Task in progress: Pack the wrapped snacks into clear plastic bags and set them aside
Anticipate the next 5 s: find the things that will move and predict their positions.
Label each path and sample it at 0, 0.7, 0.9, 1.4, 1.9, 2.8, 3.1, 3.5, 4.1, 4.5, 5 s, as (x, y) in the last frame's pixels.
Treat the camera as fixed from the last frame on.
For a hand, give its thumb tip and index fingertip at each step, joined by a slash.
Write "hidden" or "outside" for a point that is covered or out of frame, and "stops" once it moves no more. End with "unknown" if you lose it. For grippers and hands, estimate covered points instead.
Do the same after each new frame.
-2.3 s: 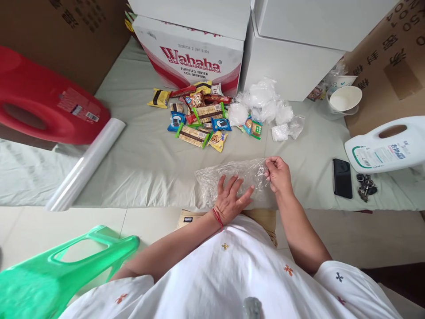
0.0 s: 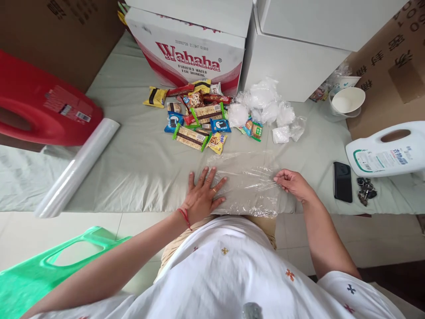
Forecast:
small green snack packet: (255, 130) (259, 138) (243, 171) (233, 186) (233, 186) (233, 186) (233, 186) (233, 186) (233, 186) hidden hidden
short green-ended cracker packet: hidden hidden hidden hidden hidden (203, 133) (199, 138) (198, 137) (209, 132) (230, 187) (229, 185)
long green-ended cracker packet: (191, 137) (191, 137) (191, 137) (191, 137) (191, 137) (191, 137) (182, 143) stops
left hand: (223, 197)/(225, 179) (213, 192)/(215, 175) (215, 192)/(214, 173) (216, 201)/(215, 180) (216, 204)/(214, 183) (212, 191)/(214, 174) (215, 193)/(210, 171) (217, 198)/(209, 171) stops
right hand: (273, 179)/(277, 182) (255, 144)/(261, 139) (244, 177)/(239, 162) (225, 165)/(223, 160) (221, 169)/(207, 164) (216, 131)/(217, 134) (198, 146)/(206, 134) (200, 140)/(206, 136) (211, 137)/(213, 137) (232, 186)/(227, 183) (232, 191)/(229, 183)

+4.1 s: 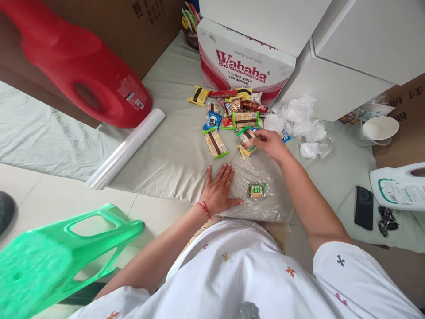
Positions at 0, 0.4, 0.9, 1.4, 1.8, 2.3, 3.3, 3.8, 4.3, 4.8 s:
short green-ended cracker packet: (247, 136) (258, 191) (255, 189) (252, 185) (252, 187) (252, 187) hidden hidden hidden hidden
short brown-striped cracker packet: hidden (242, 130) (242, 130) (242, 130) (241, 130) (239, 135) (251, 188) (255, 187) stops
left hand: (241, 200)/(234, 171) (242, 200)/(234, 170) (242, 200)/(234, 170) (242, 199)/(234, 170) (242, 200)/(235, 170) (242, 200)/(235, 171) (241, 199)/(238, 172) (227, 196)/(231, 178) (227, 195)/(227, 180) (247, 170)/(239, 176)
right hand: (248, 141)/(247, 141) (260, 190)/(252, 186) (256, 195)/(254, 187) (248, 195)/(248, 182) (243, 135)/(244, 131) (238, 142)/(244, 131) (250, 195)/(249, 182) (270, 221)/(266, 211) (279, 218)/(271, 215) (278, 220)/(270, 218)

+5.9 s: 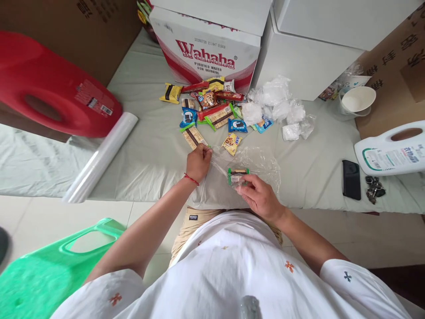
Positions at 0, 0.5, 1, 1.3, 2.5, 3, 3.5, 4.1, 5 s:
clear plastic sheet: (243, 175) (243, 176) (246, 174) (248, 172) (250, 175) (251, 179) (250, 179) (249, 181) (249, 182)
left hand: (211, 151)/(209, 153) (210, 190)/(233, 171) (207, 181)/(220, 174) (223, 175)/(219, 172) (232, 192)/(223, 181) (219, 184)/(221, 183) (223, 174)/(223, 175) (220, 173)/(218, 174) (218, 173)/(216, 174)
right hand: (241, 192)/(236, 192) (233, 197)/(229, 201) (238, 192)/(237, 196) (237, 198)/(235, 200) (234, 185)/(228, 171) (244, 185)/(242, 168) (245, 183)/(243, 169) (242, 184)/(241, 169) (245, 183)/(243, 174)

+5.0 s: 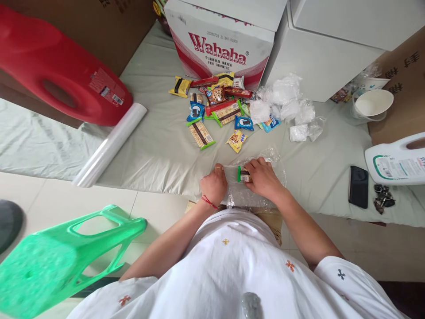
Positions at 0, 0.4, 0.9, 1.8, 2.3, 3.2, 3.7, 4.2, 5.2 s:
clear plastic sheet: (251, 181) (252, 181) (254, 182) (248, 182) (253, 186) (261, 187) (256, 187) (234, 182) (253, 174)
left hand: (221, 169)/(219, 170) (221, 168)/(219, 169) (221, 167)/(220, 169) (229, 158)/(232, 160) (221, 182)/(228, 187) (244, 188)/(256, 186) (248, 188)/(255, 188) (220, 173)/(220, 161) (253, 179)/(261, 175)
right hand: (247, 181)/(246, 172) (251, 181)/(247, 170) (254, 162)/(253, 149) (252, 163)/(245, 146) (276, 175)/(271, 180) (272, 211)/(268, 204) (275, 182)/(270, 182) (259, 166)/(256, 167) (271, 166)/(273, 162)

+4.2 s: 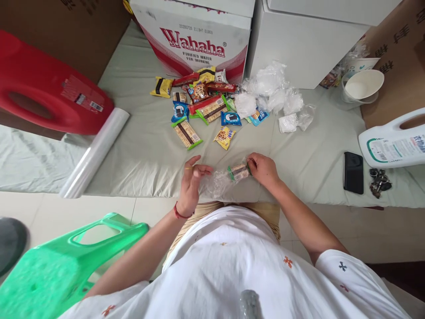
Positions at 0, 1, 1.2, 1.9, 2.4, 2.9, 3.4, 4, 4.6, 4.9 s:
clear plastic sheet: (224, 180) (243, 170) (246, 168) (236, 170) (224, 178) (226, 181) (237, 171) (239, 170) (245, 167) (243, 168)
left hand: (205, 172)/(207, 159) (242, 175)/(251, 170) (243, 176)/(250, 170) (243, 174)/(236, 157) (220, 178)/(214, 169) (220, 175)/(213, 180) (235, 171)/(242, 164) (235, 165)/(237, 165) (242, 159)/(242, 160) (242, 158)/(238, 157)
right hand: (250, 161)/(247, 163) (262, 160)/(265, 156) (264, 161)/(269, 163) (245, 163)/(247, 165) (229, 179)/(226, 172) (231, 194)/(224, 182) (236, 183)/(229, 181) (241, 183)/(235, 176) (249, 170)/(254, 158) (247, 162)/(247, 159)

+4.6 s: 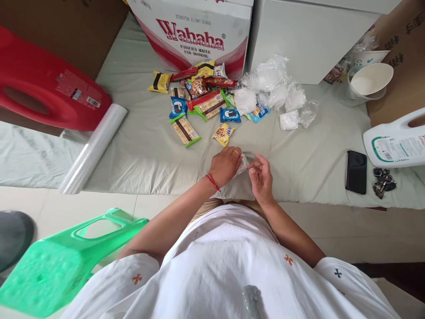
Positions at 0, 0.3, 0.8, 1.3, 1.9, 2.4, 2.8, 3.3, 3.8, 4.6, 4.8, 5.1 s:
clear plastic sheet: (242, 165) (240, 167) (240, 168) (239, 166) (238, 171) (304, 156) hidden hidden hidden hidden hidden hidden
folded translucent plastic bag: (289, 121) (289, 121) (289, 121) (289, 121) (289, 121) (289, 121) (289, 121) (289, 121) (275, 125) (244, 155) (249, 162) (242, 166)
left hand: (240, 157)/(240, 158) (240, 155)/(236, 155) (238, 155)/(237, 159) (234, 152)/(233, 160) (235, 154)/(232, 169) (209, 169)/(210, 172) (208, 173)/(211, 174) (200, 178)/(209, 177) (212, 174)/(216, 173) (233, 162)/(229, 169) (237, 164)/(234, 172) (242, 169)/(238, 175)
right hand: (246, 169)/(251, 156) (244, 161)/(245, 157) (243, 161)/(241, 160) unknown

